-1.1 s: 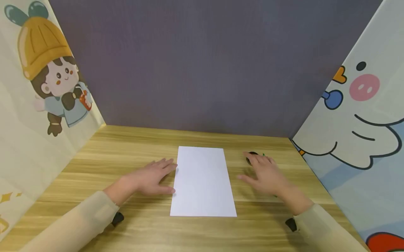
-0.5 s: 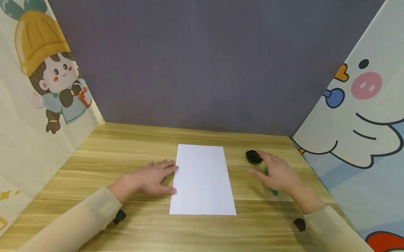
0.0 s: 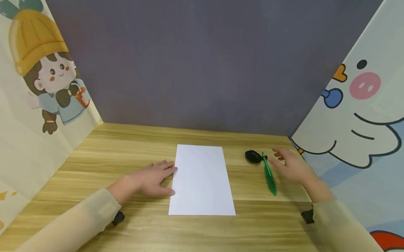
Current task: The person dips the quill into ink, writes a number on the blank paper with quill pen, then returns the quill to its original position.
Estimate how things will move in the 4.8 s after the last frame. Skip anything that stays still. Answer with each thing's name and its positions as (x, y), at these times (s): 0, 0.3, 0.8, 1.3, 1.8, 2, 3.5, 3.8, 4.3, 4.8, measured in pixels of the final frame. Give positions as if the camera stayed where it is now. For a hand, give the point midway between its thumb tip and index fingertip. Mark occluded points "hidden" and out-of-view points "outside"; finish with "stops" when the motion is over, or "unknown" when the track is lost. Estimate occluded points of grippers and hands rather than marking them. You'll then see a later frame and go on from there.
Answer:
green feather quill pen: (269, 175) (269, 175) (269, 175) (269, 175) (269, 175) (270, 175) (277, 154) (281, 146) (284, 142) (286, 144)
right hand: (273, 154) (276, 157) (273, 163) (270, 165) (269, 166) (270, 166) (272, 158) (274, 153) stops

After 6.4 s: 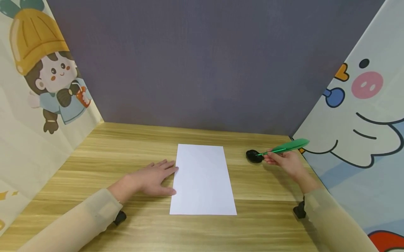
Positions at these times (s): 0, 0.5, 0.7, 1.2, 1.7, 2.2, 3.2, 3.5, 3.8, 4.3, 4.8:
green feather quill pen: (284, 148) (281, 148) (280, 148) (280, 148) (281, 147) (282, 147) (267, 139) (256, 136) (247, 136) (237, 137) (229, 139)
right hand: (270, 154) (268, 154) (268, 154) (268, 155) (268, 154) (269, 154) (253, 144) (243, 142) (235, 141) (225, 144) (218, 146)

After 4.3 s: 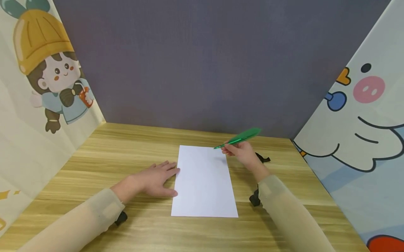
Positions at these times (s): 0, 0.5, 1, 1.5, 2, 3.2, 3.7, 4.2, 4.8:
green feather quill pen: (238, 139) (230, 140) (228, 140) (225, 141) stops
right hand: (226, 146) (219, 148) (217, 147) (215, 148) stops

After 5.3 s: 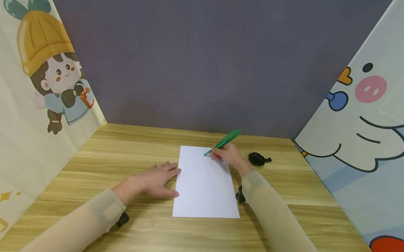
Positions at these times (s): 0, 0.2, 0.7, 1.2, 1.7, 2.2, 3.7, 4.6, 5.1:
green feather quill pen: (223, 142) (222, 142) (221, 143) (219, 144) (216, 145) (216, 146) (213, 150) (213, 153) (214, 155)
right hand: (215, 150) (214, 151) (212, 152) (210, 153) (209, 154) (207, 156) (205, 162) (205, 166) (206, 169)

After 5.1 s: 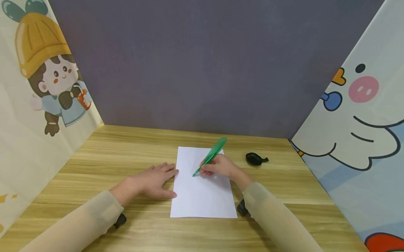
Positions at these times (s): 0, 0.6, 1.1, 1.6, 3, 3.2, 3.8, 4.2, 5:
green feather quill pen: (211, 155) (211, 159) (212, 161) (213, 162) (222, 167) (224, 166) (228, 164) (231, 163) (234, 159)
right hand: (203, 169) (204, 172) (205, 175) (206, 177) (217, 182) (218, 181) (222, 179) (225, 177) (228, 171)

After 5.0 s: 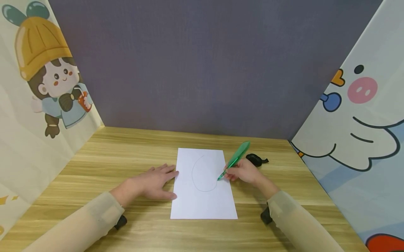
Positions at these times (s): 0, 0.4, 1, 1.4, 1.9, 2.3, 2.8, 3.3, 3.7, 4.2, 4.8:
green feather quill pen: (234, 160) (235, 159) (234, 157) (234, 156) (232, 154) (230, 153) (227, 152) (225, 151) (222, 151) (219, 151) (215, 151)
right hand: (228, 173) (228, 171) (227, 168) (226, 166) (225, 164) (223, 163) (220, 162) (217, 162) (214, 162) (211, 162) (208, 163)

